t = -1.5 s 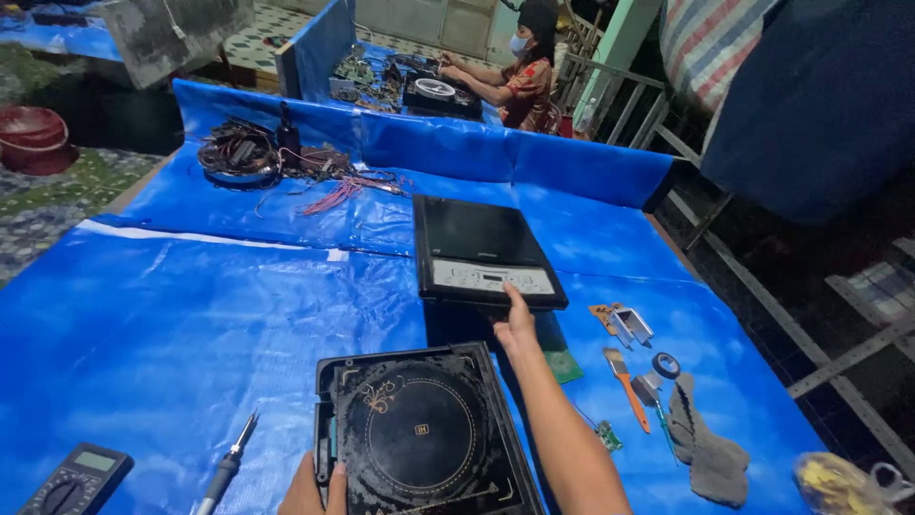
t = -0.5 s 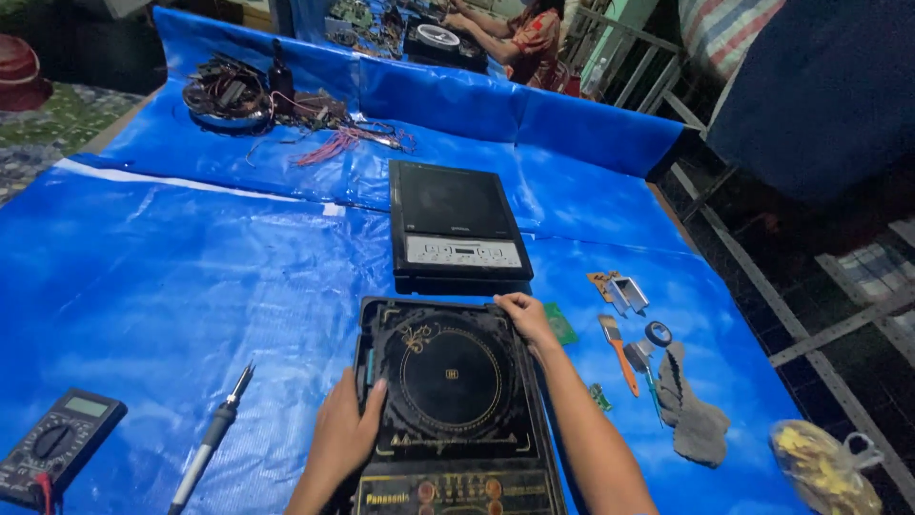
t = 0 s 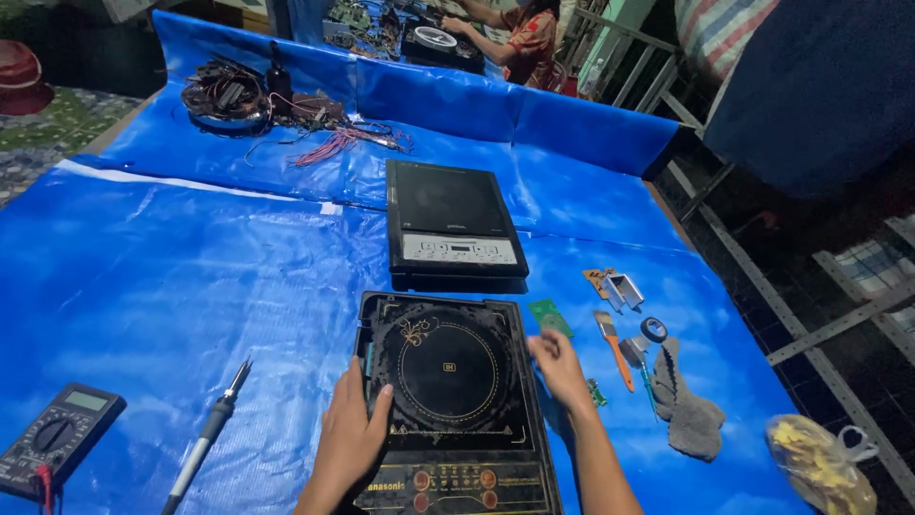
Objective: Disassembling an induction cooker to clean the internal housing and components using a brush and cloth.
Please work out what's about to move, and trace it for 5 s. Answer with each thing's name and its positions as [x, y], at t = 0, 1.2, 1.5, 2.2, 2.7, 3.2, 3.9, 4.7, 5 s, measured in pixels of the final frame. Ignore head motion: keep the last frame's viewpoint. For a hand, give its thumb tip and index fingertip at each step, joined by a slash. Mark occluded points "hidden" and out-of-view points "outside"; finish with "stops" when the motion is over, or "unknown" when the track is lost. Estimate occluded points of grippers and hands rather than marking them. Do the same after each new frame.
black cooker top cover with gold markings: [449, 403] [394, 388] [370, 384] [376, 385] [378, 388] [379, 387] [387, 389] [353, 387] [355, 384]
cooker base housing with circuit boards: [446, 413] [386, 397] [364, 393] [370, 397] [372, 400] [374, 398] [380, 401] [349, 398] [351, 394]
thin red wire: hidden [595, 382] [595, 382] [589, 371] [570, 361] [573, 317] [539, 323] [499, 331] [499, 331]
left hand: [387, 391]/[354, 363] [316, 379]/[288, 381] [300, 380]/[262, 371] [307, 383]/[270, 381] [310, 382]/[272, 382] [311, 383]/[276, 388] [314, 383]/[274, 374] [286, 392]/[240, 388] [286, 389]/[240, 385]
right hand: [530, 341]/[544, 333] [473, 408]/[492, 384] [510, 389]/[524, 363] [589, 370]/[592, 365] [568, 360]/[574, 361] [578, 313]/[582, 316] [472, 347]/[484, 334] [461, 371]/[478, 339] [638, 355]/[659, 335]

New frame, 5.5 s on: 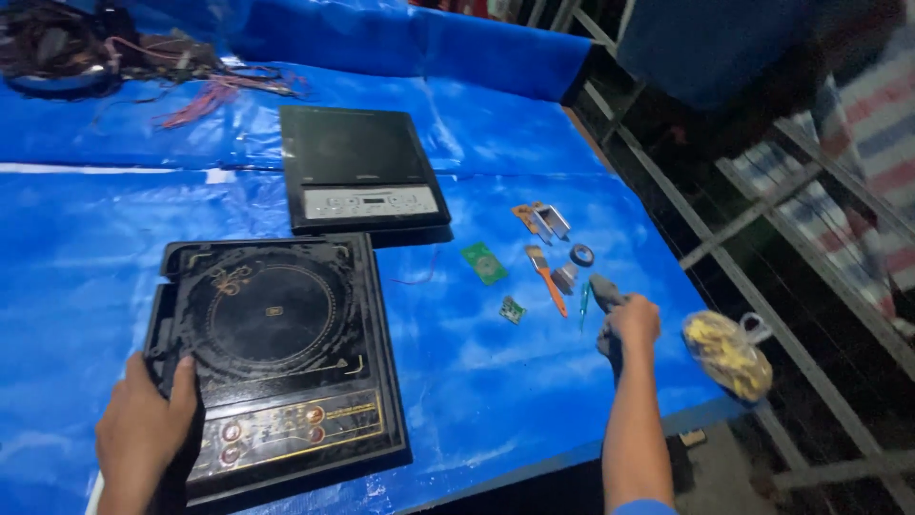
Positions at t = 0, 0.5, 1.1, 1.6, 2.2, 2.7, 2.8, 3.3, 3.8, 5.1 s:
gray cleaning cloth: [610, 308] [375, 270] [249, 329] [262, 267] [306, 277] [350, 316] [344, 358] [344, 250] [349, 369] [373, 347]
left hand: [185, 366]/[139, 366] [149, 369]/[142, 349] [151, 361]/[152, 357] [152, 359]/[156, 356] [147, 359]/[146, 359] [151, 358]/[144, 362] [147, 359]/[146, 366] [149, 363]/[143, 369] [155, 360]/[141, 365] [164, 364]/[133, 347]
right hand: [614, 320]/[623, 303] [391, 273]/[391, 242] [231, 369]/[193, 340] [248, 286]/[228, 261] [287, 323]/[270, 304] [356, 352]/[355, 310] [360, 407]/[357, 354] [336, 261]/[353, 235] [366, 378]/[364, 343] [363, 356]/[387, 320]

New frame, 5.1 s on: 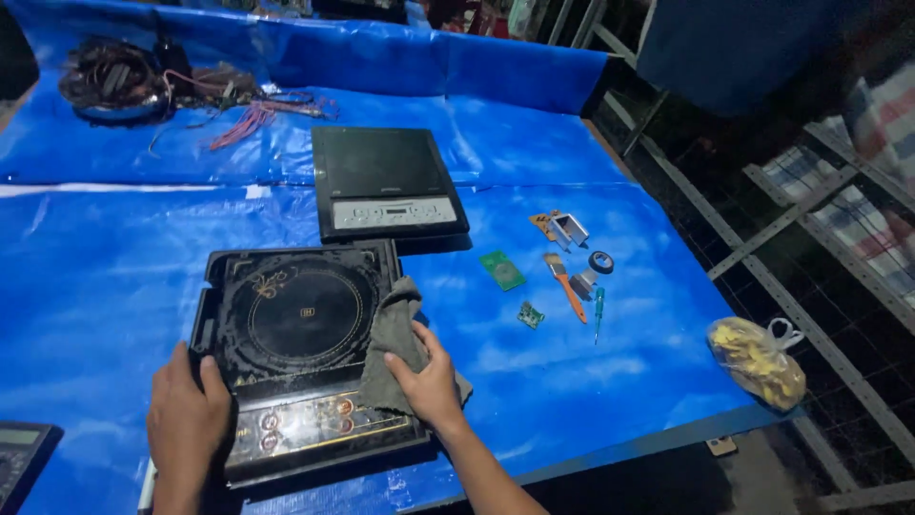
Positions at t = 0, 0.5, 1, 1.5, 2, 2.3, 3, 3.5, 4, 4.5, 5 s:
black cooker top cover with gold markings: [307, 351] [309, 350] [346, 314] [392, 189] [400, 177] [406, 172] [394, 169] stops
cooker base housing with circuit boards: [305, 363] [289, 356] [289, 356] [289, 356] [294, 350] [296, 350] [286, 349] stops
gray cleaning cloth: [400, 351] [402, 346] [433, 318] [449, 203] [447, 179] [453, 186] [472, 163] [447, 332] stops
left hand: [207, 364]/[178, 349] [237, 366]/[206, 380] [241, 319]/[240, 319] [200, 377]/[207, 368] [237, 428]/[244, 424] [240, 432]/[244, 422] [235, 435]/[235, 418] [230, 431]/[228, 412] [227, 421]/[224, 403] [223, 417]/[223, 397] [262, 382]/[228, 346]
right hand: [390, 360]/[412, 326] [394, 363]/[413, 320] [432, 310]/[423, 300] [457, 194]/[446, 192] [453, 172]/[454, 184] [461, 165]/[475, 177] [496, 128]/[499, 125] [418, 270]/[419, 244] [350, 290]/[346, 235] [344, 280]/[342, 241] [360, 277]/[357, 259]

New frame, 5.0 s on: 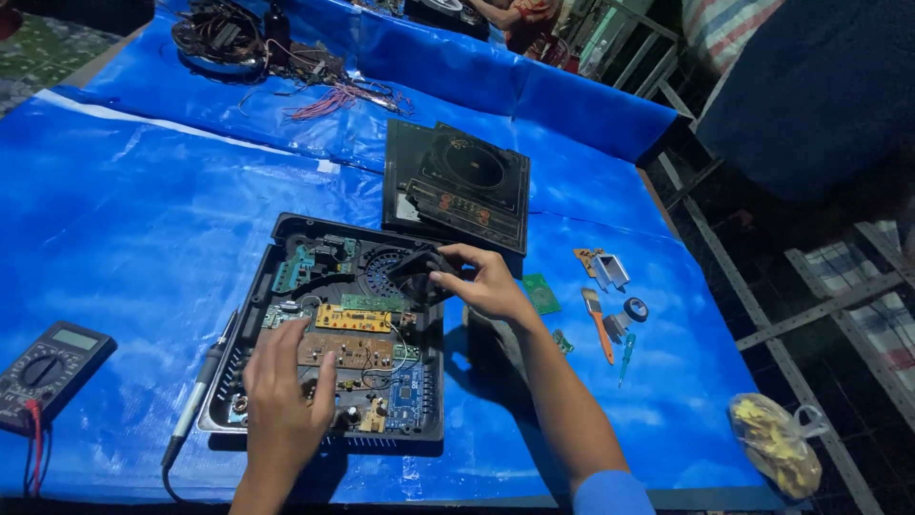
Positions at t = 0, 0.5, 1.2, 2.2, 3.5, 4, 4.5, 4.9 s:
gray cleaning cloth: [493, 348] [493, 348] [493, 348] [562, 371] [617, 337] stops
small black cooling fan: [420, 272] [565, 285] [482, 281] stops
flat green circuit board: [540, 293] [540, 293] [540, 293] [540, 293] [520, 284] stops
left hand: [329, 360]/[306, 319] [333, 409]/[334, 402] [332, 419]/[336, 416] [334, 418]/[336, 418] [334, 415]/[339, 416] stops
right hand: [435, 279]/[433, 260] [579, 286]/[581, 289] [498, 281]/[504, 277] [558, 392]/[569, 360] [513, 297]/[529, 283] [522, 325]/[544, 308] [409, 270]/[423, 241] [410, 257]/[415, 239]

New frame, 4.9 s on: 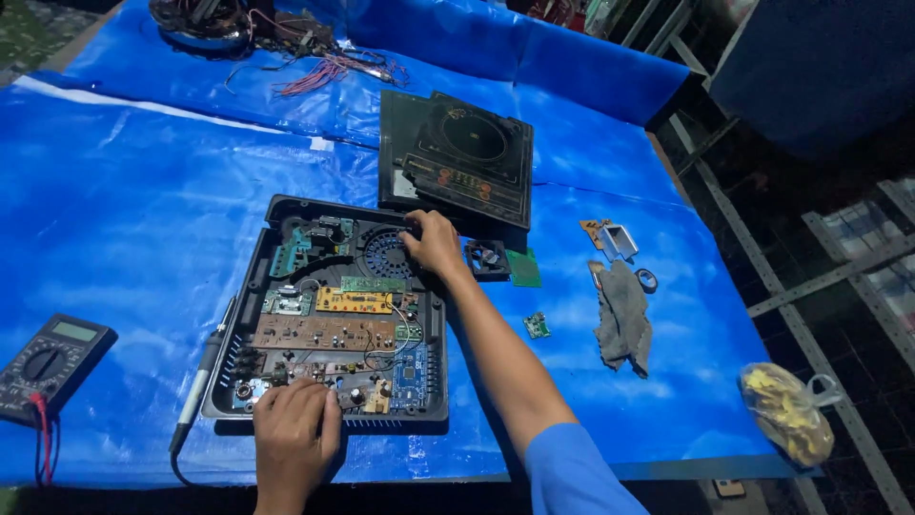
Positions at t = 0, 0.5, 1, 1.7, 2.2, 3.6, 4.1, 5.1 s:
thin black wire: [405, 226] [363, 205] [327, 193] [311, 235] [318, 224] [456, 313] stops
right hand: [404, 237]/[409, 218] [386, 207]/[381, 204] [370, 191]/[368, 192] [331, 242]/[343, 237] [331, 229]/[346, 219] [466, 262]/[475, 245] [470, 311]/[471, 280] [393, 303]/[392, 297]

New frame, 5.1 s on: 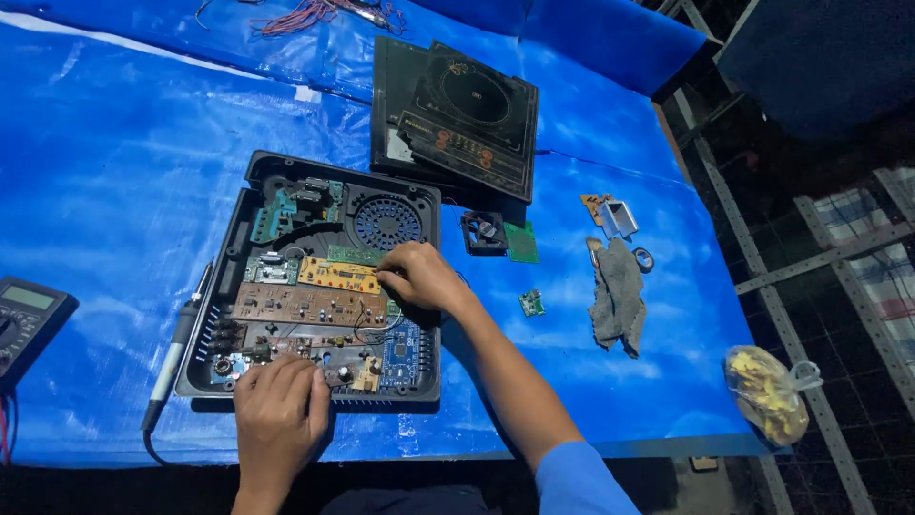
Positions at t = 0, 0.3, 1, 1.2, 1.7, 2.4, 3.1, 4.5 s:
thin white wire: [395, 300] [397, 283] [394, 290] [366, 317] [393, 300] [456, 273] [459, 281] [452, 291]
right hand: [384, 276]/[382, 269] [398, 246]/[396, 247] [392, 267]/[382, 260] [360, 310]/[365, 306] [387, 286]/[383, 295] [464, 269]/[469, 247] [479, 292]/[481, 279] [304, 249]/[306, 246]

